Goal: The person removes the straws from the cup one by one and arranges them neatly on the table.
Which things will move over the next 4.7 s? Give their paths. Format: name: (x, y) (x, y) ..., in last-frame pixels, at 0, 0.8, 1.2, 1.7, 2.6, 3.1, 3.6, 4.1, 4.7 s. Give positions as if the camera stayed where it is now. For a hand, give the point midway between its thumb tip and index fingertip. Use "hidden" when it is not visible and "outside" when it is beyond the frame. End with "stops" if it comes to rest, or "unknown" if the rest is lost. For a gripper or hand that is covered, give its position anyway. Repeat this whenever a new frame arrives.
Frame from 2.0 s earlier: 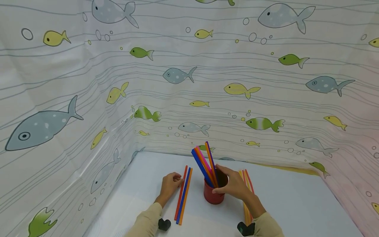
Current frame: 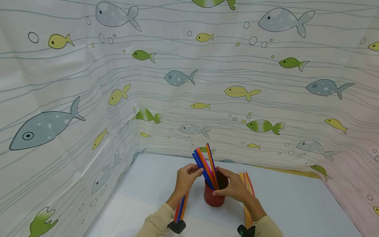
blue straw: (204, 175) (203, 172) (201, 168) (195, 161) (179, 154) (176, 160) (175, 172) (175, 182) (175, 189)
left hand: (199, 169) (198, 167) (194, 162) (187, 154) (170, 144) (169, 148) (172, 155) (175, 166) (177, 175)

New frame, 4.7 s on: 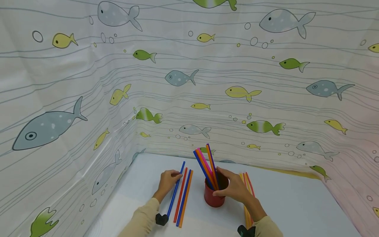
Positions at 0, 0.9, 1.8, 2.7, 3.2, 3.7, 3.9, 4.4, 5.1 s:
blue straw: (176, 189) (177, 191) (178, 192) (180, 197) stops
left hand: (178, 175) (178, 178) (178, 178) (179, 173) (189, 166) (198, 168) (200, 169) (201, 168) (199, 164)

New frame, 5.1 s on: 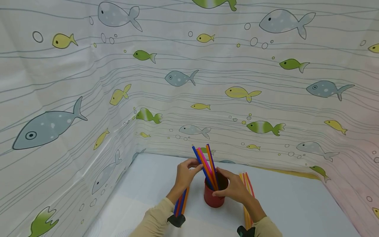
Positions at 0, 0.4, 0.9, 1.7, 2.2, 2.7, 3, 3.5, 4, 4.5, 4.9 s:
blue straw: (203, 169) (200, 162) (193, 155) (180, 165) (172, 173) (172, 181) (173, 185) (175, 187) (176, 188) (178, 190) (178, 194)
left hand: (199, 164) (194, 156) (185, 146) (176, 150) (171, 159) (172, 168) (173, 172) (175, 174) stops

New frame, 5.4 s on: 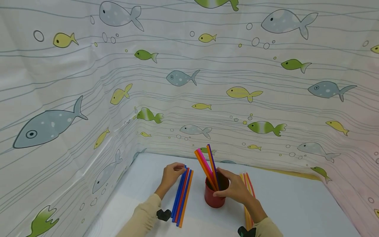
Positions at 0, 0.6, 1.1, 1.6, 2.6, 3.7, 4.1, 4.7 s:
orange straw: (206, 172) (206, 172) (206, 172) (207, 173) (203, 167) (189, 150) (186, 157) (178, 168)
left hand: (181, 168) (194, 165) (200, 168) (202, 169) (198, 163) (183, 143) (181, 147) (177, 154)

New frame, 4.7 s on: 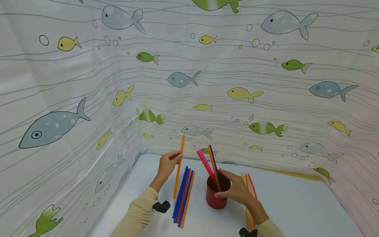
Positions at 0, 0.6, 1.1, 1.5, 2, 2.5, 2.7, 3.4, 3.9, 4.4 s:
orange straw: (179, 168) (175, 178) (176, 184) (175, 188) (175, 190) stops
left hand: (178, 154) (176, 164) (176, 172) (175, 176) (176, 178) (176, 178) (175, 178) (180, 169) (191, 164) (202, 168)

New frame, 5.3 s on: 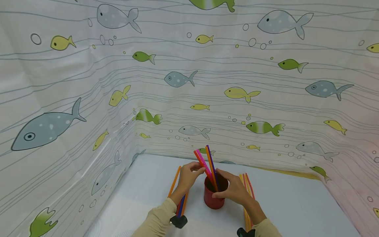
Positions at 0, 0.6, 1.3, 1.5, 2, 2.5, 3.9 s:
red straw: (206, 172) (204, 169) (193, 156) (189, 152) (179, 152) (173, 161) (167, 179)
left hand: (201, 168) (198, 164) (186, 149) (181, 145) (172, 142) (168, 148) (167, 168)

